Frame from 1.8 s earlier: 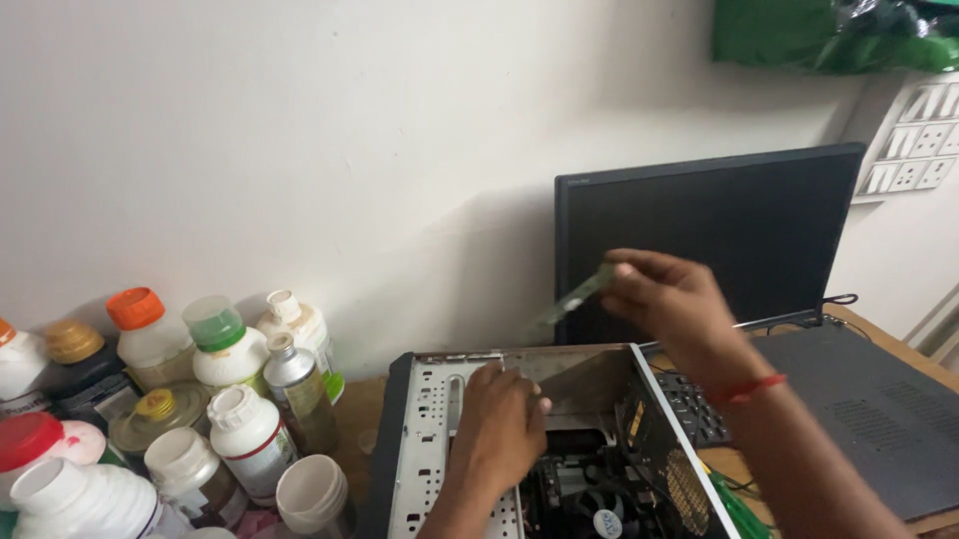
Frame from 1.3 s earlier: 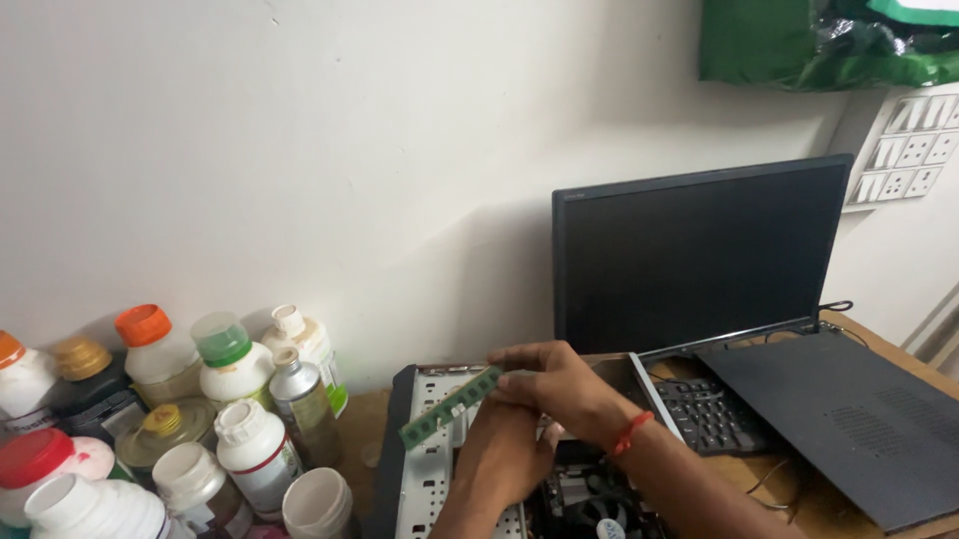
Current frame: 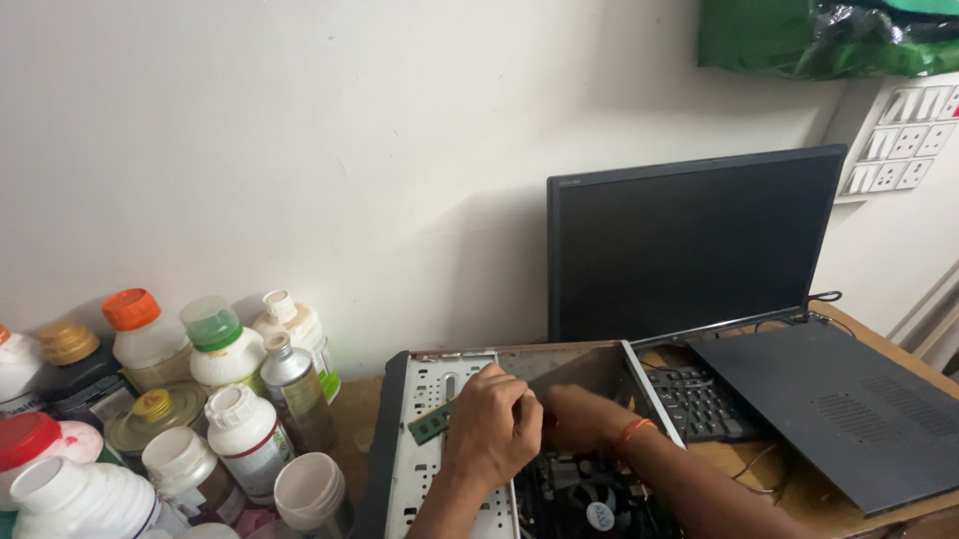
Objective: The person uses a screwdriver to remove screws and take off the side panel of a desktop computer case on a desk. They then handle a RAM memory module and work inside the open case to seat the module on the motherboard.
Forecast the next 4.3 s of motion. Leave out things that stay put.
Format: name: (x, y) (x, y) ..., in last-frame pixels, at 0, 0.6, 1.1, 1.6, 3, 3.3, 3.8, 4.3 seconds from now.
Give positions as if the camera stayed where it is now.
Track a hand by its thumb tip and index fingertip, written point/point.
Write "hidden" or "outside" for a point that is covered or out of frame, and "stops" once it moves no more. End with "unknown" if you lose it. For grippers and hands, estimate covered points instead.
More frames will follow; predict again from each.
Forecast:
right hand: (536, 426)/(537, 427) (536, 459)/(526, 452) (522, 446)/(514, 439) (527, 455)/(519, 446) (515, 453)/(522, 440) (514, 456)/(514, 437) (522, 454)/(520, 444) (525, 453)/(524, 436)

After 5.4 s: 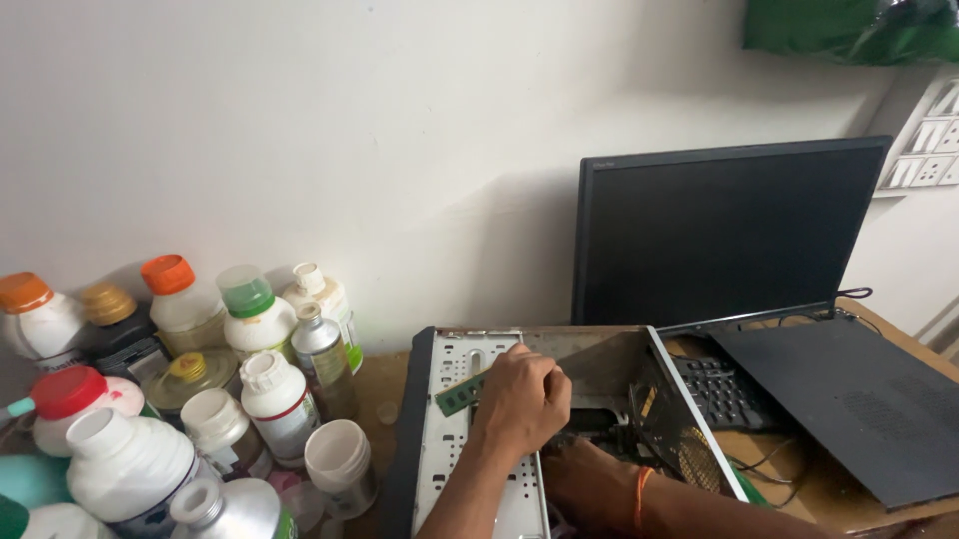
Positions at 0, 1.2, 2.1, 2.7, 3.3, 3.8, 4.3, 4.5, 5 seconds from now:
green RAM module: hidden hidden hidden hidden hidden hidden (613, 373) (616, 334) (594, 396)
left hand: (557, 371)/(546, 395) (557, 371)/(549, 389) (562, 377)/(552, 386) (544, 363)/(534, 378) (493, 358)/(490, 358) (492, 360)/(487, 358) (500, 359)/(497, 359) (538, 358)/(538, 364) (581, 408)/(581, 406)
right hand: (558, 508)/(545, 490) (557, 487)/(546, 479) (553, 453)/(547, 444) (550, 466)/(548, 456) (562, 436)/(560, 436) (545, 452)/(551, 448) (632, 318)/(629, 316) (661, 296)/(652, 293) (639, 359)/(625, 353)

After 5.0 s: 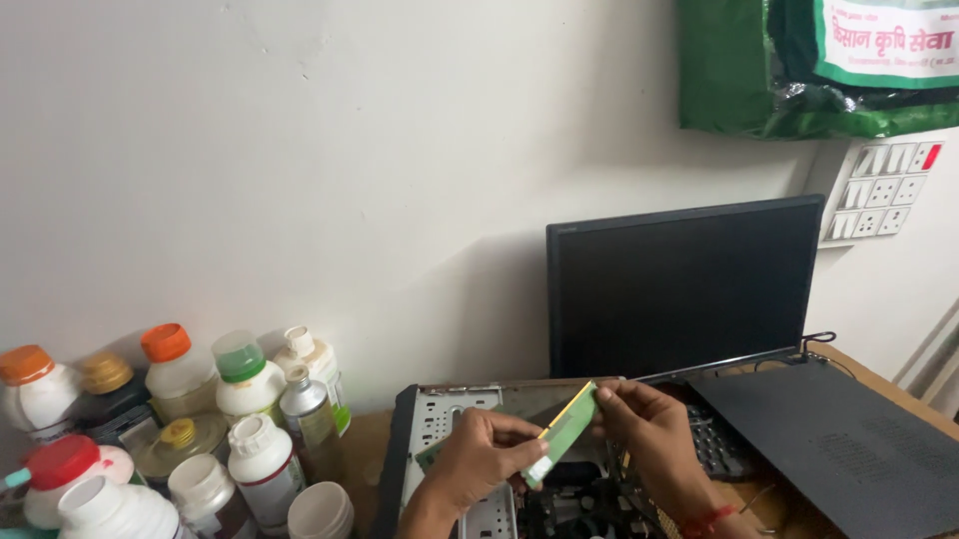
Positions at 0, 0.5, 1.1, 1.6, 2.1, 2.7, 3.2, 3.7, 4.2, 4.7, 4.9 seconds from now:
green RAM module: (562, 433) (553, 407) (539, 404) (539, 405) (542, 406) (542, 407) (541, 418) (553, 434) (550, 427) (552, 411) (553, 406)
left hand: (546, 444)/(549, 442) (519, 410)/(521, 403) (516, 420)/(509, 371) (518, 420)/(516, 382) (523, 420)/(521, 388) (523, 421)/(522, 392) (529, 421)/(524, 398) (541, 438)/(538, 427) (531, 430)/(530, 416) (529, 419)/(528, 404) (525, 413)/(531, 402)
right hand: (602, 396)/(591, 391) (608, 410)/(591, 400) (595, 416)/(588, 389) (595, 417)/(586, 391) (598, 414)/(591, 393) (596, 414)/(589, 394) (581, 421)/(583, 407) (569, 439)/(570, 441) (568, 430)/(575, 426) (603, 395)/(589, 383) (614, 383)/(594, 379)

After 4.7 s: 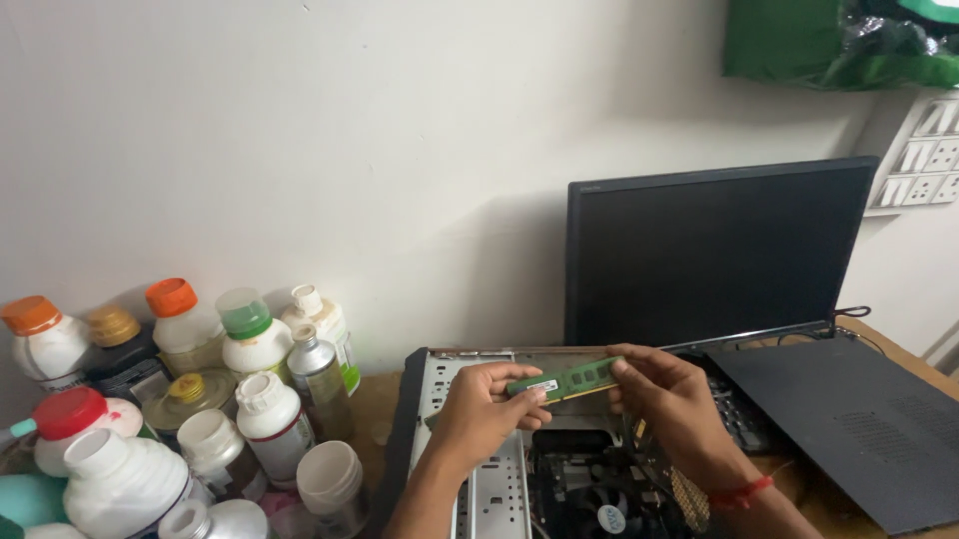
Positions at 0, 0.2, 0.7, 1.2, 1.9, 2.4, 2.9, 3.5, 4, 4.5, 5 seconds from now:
left hand: (542, 391)/(541, 375) (539, 384)/(545, 374) (529, 370)/(532, 356) (585, 451)/(586, 420) (518, 373)/(519, 371) (522, 380)/(520, 374) (523, 383)/(521, 374) (509, 376)/(504, 369) (510, 379)/(501, 368) stops
right hand: (622, 369)/(606, 356) (634, 356)/(612, 351) (612, 372)/(603, 380) (584, 363)/(578, 372) (554, 450)/(553, 437) (549, 452)/(557, 446) (546, 450)/(549, 451) (550, 449)/(547, 449) (550, 451)/(548, 449) (549, 460)/(551, 447) (553, 465)/(561, 439)

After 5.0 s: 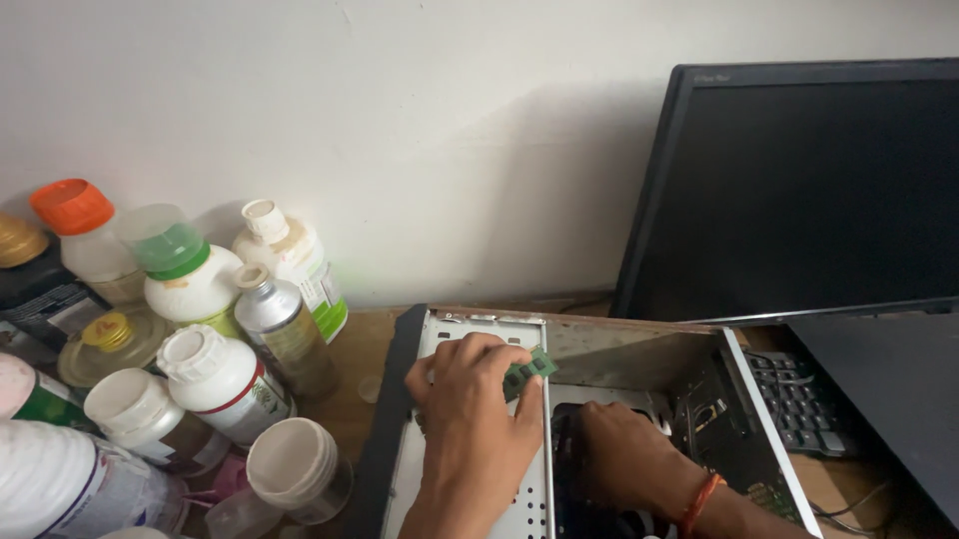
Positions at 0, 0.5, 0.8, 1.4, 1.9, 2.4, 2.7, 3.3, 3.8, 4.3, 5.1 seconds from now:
green RAM module: hidden hidden hidden (574, 465) (594, 463) (618, 478) (584, 484) hidden hidden hidden hidden
right hand: (578, 472)/(590, 437) (585, 461)/(595, 449) (592, 454)/(587, 446) (587, 436)/(587, 428) (601, 409)/(596, 407) (621, 425)/(606, 416) (598, 437)/(593, 436) (589, 461)/(593, 457) (590, 457)/(596, 454) (589, 456)/(590, 442) (576, 467)/(576, 453)

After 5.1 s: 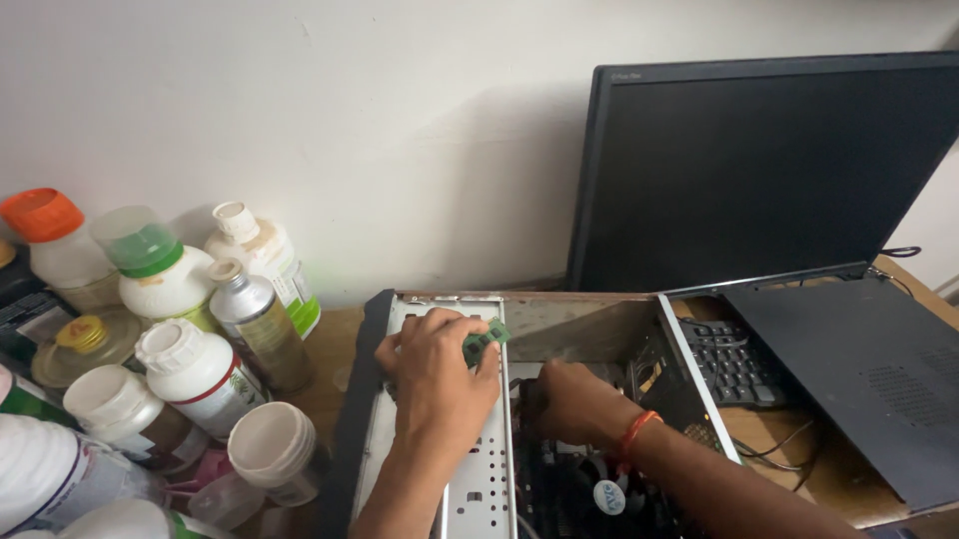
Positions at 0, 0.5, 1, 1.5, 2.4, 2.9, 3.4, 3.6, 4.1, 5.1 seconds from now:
right hand: (537, 428)/(537, 418) (545, 416)/(544, 416) (551, 419)/(546, 423) (547, 420)/(543, 421) (543, 423)/(539, 414) (541, 433)/(531, 423) (537, 444)/(548, 417) (541, 448)/(545, 428) (547, 506)/(513, 488) (546, 520)/(527, 503)

